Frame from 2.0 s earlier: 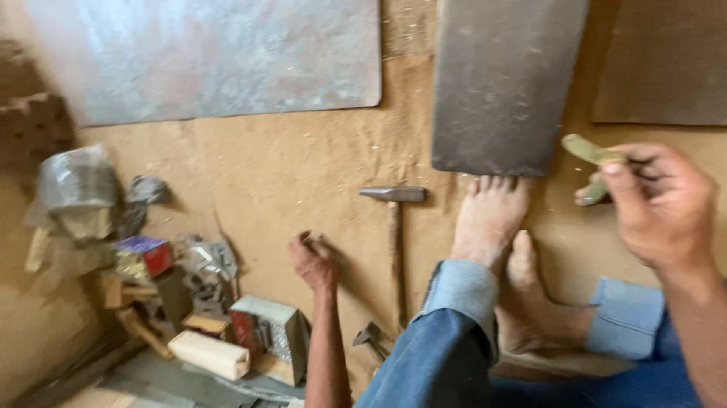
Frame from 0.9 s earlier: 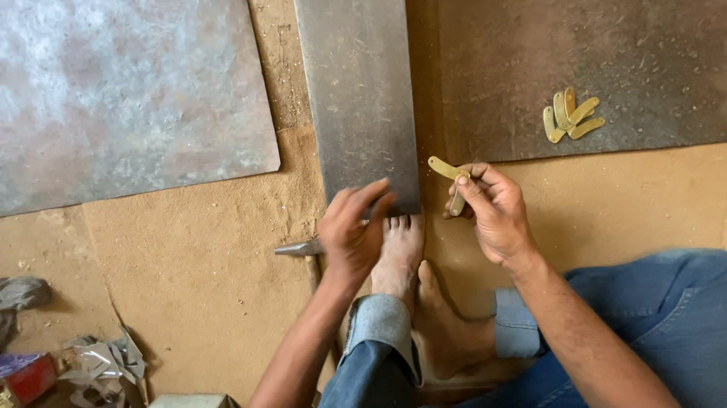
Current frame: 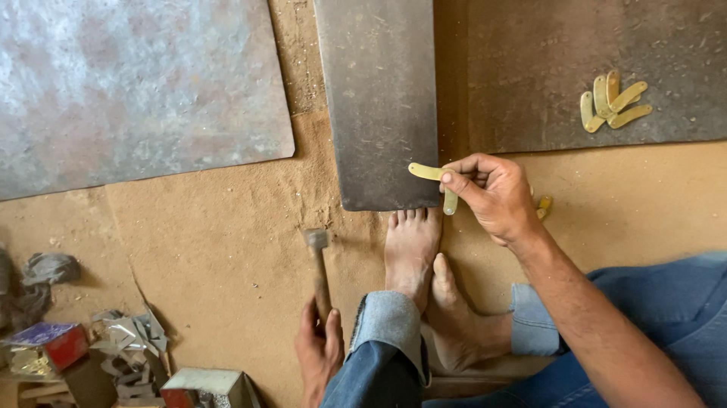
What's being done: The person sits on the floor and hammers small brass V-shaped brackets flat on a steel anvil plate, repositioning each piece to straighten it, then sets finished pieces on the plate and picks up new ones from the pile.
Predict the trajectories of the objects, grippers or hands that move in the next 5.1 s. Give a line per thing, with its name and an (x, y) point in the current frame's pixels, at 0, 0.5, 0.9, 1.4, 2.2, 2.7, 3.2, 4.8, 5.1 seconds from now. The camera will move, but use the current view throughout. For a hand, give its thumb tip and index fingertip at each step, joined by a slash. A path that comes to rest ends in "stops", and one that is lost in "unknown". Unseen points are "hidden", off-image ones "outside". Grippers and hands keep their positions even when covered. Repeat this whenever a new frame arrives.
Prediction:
wooden-handled hammer: (320, 272) (381, 252) (348, 306) (371, 265) (341, 312) (296, 337) (323, 278) (302, 262) (302, 262)
brass V-shaped bracket: (437, 180) (433, 171) (428, 169) (428, 170) (427, 168) (427, 167) (538, 176) (544, 193) (544, 193)
brass V-shaped bracket with a darker arm: (613, 88) (613, 88) (613, 88) (613, 88) (613, 88) (613, 88) (613, 88) (539, 160) (471, 166)
left hand: (331, 313)/(320, 295) (356, 289)/(343, 267) (338, 303)/(330, 290) (348, 289)/(333, 269) (334, 300)/(329, 290) (345, 290)/(332, 264) (411, 244)/(405, 226) (247, 282)/(235, 277) (390, 177)/(378, 166)
right hand: (447, 178)/(445, 172) (439, 165)/(446, 168) (433, 161)/(440, 166) (435, 165)/(442, 169) (434, 163)/(440, 168) (435, 164)/(440, 169) (549, 183)/(563, 176) (559, 168)/(562, 168) (490, 161)/(483, 153)

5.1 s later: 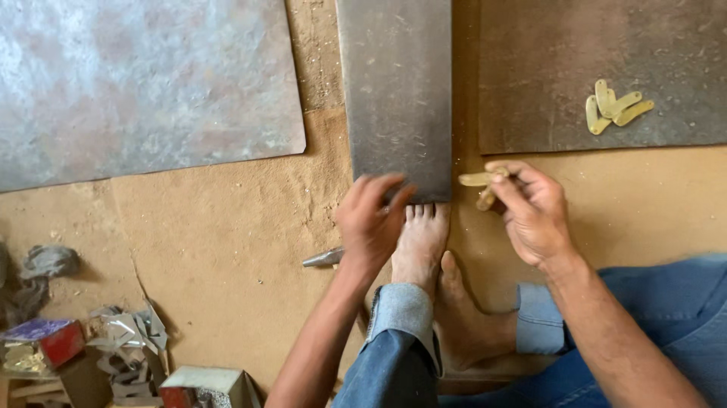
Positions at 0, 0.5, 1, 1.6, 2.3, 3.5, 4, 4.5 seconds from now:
wooden-handled hammer: (329, 261) (341, 274) (327, 272) (384, 227) (373, 220) (338, 261) stops
brass V-shaped bracket with a darker arm: (483, 185) (451, 170) (443, 169) (444, 168) (440, 165) (474, 194) (470, 176) (452, 177)
left hand: (405, 194)/(395, 183) (414, 240)/(397, 214) (339, 324)/(330, 305) (356, 284)/(344, 274) (355, 269)/(348, 270) (269, 284)/(263, 274) (414, 208)/(408, 194) (341, 253)/(333, 248)
right hand: (499, 181)/(492, 172) (454, 169)/(452, 170) (447, 166)/(447, 166) (443, 163)/(449, 167) (441, 162)/(449, 165) (482, 187)/(475, 186) (479, 177)/(469, 174) (459, 175)/(454, 172)

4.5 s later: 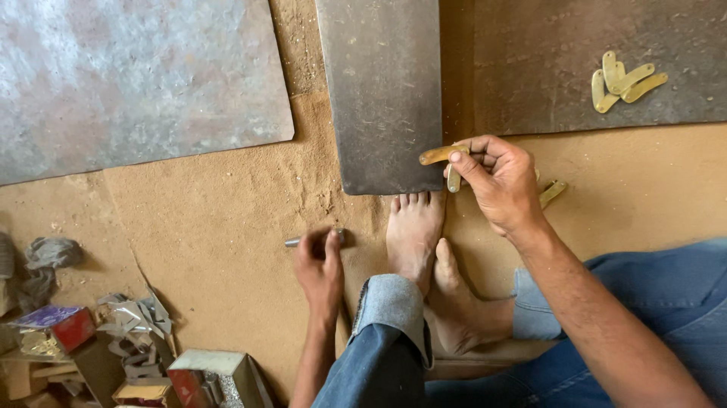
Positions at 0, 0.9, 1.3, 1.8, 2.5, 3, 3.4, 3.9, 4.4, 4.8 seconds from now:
wooden-handled hammer: (318, 244) (362, 239) (382, 202) (356, 217) (310, 247) (310, 247) (310, 247) (318, 258) (365, 218) (348, 238)
brass V-shaped bracket with a darker arm: (444, 160) (443, 161) (439, 163) (447, 161) (610, 174) stops
brass V-shaped bracket: (625, 77) (625, 77) (625, 77) (625, 77) (625, 77) (632, 72) (618, 81) (425, 157) stops
left hand: (336, 235)/(328, 231) (346, 291)/(336, 278) (360, 270)/(344, 258) (336, 279)/(328, 269) (307, 277)/(305, 271) (388, 166)/(388, 158) (350, 231)/(336, 216) (344, 301)/(345, 290) (345, 288)/(332, 276) (347, 284)/(333, 273)
right hand: (454, 156)/(450, 152) (451, 157)/(451, 154) (447, 156)/(452, 158) (460, 151)/(464, 150) (631, 151)/(637, 158) (614, 63)/(625, 92) (624, 89)/(639, 73) (440, 145)/(439, 144) (434, 144)/(445, 147) (436, 146)/(449, 149)

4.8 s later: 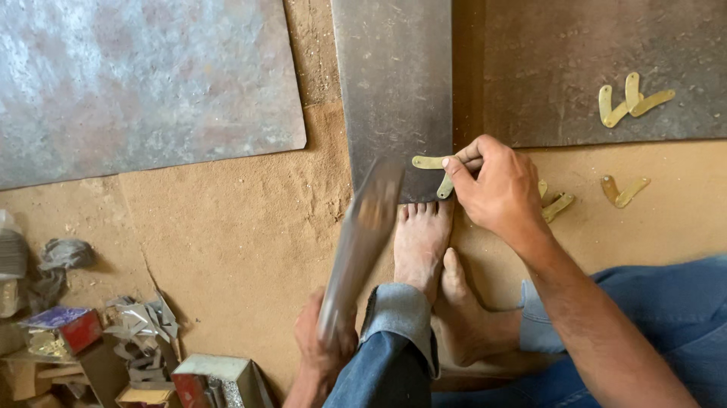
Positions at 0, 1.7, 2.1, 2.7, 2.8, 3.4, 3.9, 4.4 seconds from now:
wooden-handled hammer: (359, 249) hidden hidden hidden (318, 281) (318, 281) (325, 289) (324, 271)
brass V-shaped bracket: (437, 170) hidden hidden (501, 220) (501, 211) (460, 161) stops
right hand: (448, 160)/(461, 164) (495, 226)/(491, 220) (495, 220)/(489, 212) (499, 218)/(499, 206) (507, 206)/(504, 193) (471, 155)/(470, 145) (462, 154)/(461, 148) (459, 153)/(466, 154)

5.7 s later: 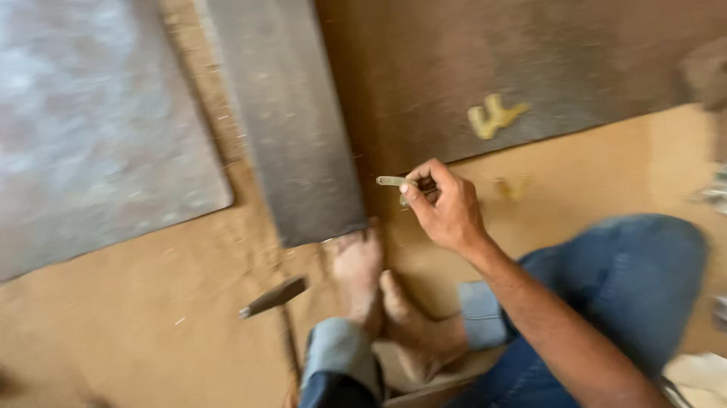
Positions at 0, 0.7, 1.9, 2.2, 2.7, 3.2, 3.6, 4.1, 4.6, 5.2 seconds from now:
wooden-handled hammer: (283, 317) (265, 316) (265, 316) (279, 331) (323, 273) (322, 240) (316, 236) (309, 258) (284, 319) (262, 341)
brass V-shaped bracket: (396, 186) hidden (524, 195) stops
brass V-shaped bracket: (504, 113) (503, 108) (367, 196) (360, 207) (360, 206) (360, 208) (359, 207) (361, 208) (366, 210) (429, 220)
left hand: (356, 277)/(349, 255) (293, 309)/(286, 305) (320, 256)/(296, 247) (343, 292)/(331, 271) (314, 339)/(296, 323) (316, 316)/(303, 315) (317, 321)/(303, 320) (312, 328)/(298, 322) (312, 357)/(312, 361) (374, 246)/(367, 230)
right hand: (411, 185)/(418, 183) (499, 109)/(512, 126) (380, 191)/(379, 185) (372, 199)/(372, 193) (366, 198)/(374, 197) (364, 200)/(373, 202) (365, 200)/(374, 202) (365, 201)/(376, 202) (385, 209)/(386, 202) (440, 225)/(443, 209)

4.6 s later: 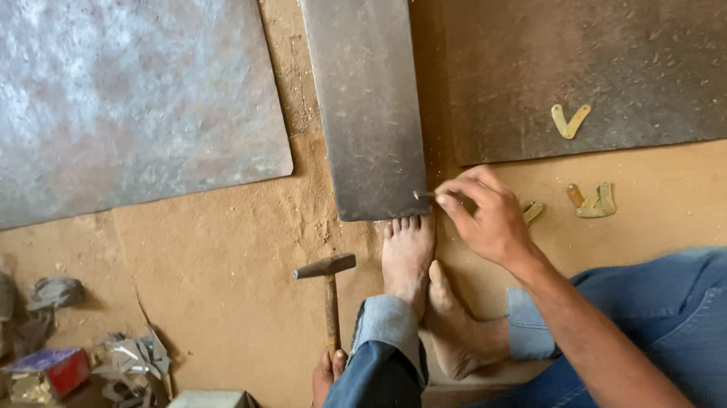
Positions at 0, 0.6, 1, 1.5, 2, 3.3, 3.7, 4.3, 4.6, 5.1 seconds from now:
wooden-handled hammer: (329, 290) (313, 305) (313, 305) (313, 305) (313, 305) (316, 301) (315, 300) (358, 338) (376, 225) (354, 304)
brass V-shaped bracket: (431, 196) (494, 215) (477, 214) (441, 207) (445, 198) (426, 187) (423, 188) stops
left hand: (346, 332)/(344, 335) (422, 235)/(417, 218) (423, 236)/(420, 215) (314, 284)/(315, 279) (395, 230)/(400, 221) (334, 338)/(318, 335) (338, 345)/(338, 335) (346, 327)/(336, 315) (353, 302)/(345, 293) (351, 312)/(342, 305)
right hand: (446, 199)/(449, 192) (499, 224)/(504, 208) (485, 219)/(485, 209) (452, 212)/(446, 200) (456, 196)/(450, 190) (432, 182)/(431, 179) (430, 182)/(432, 182) (424, 180)/(436, 181) stops

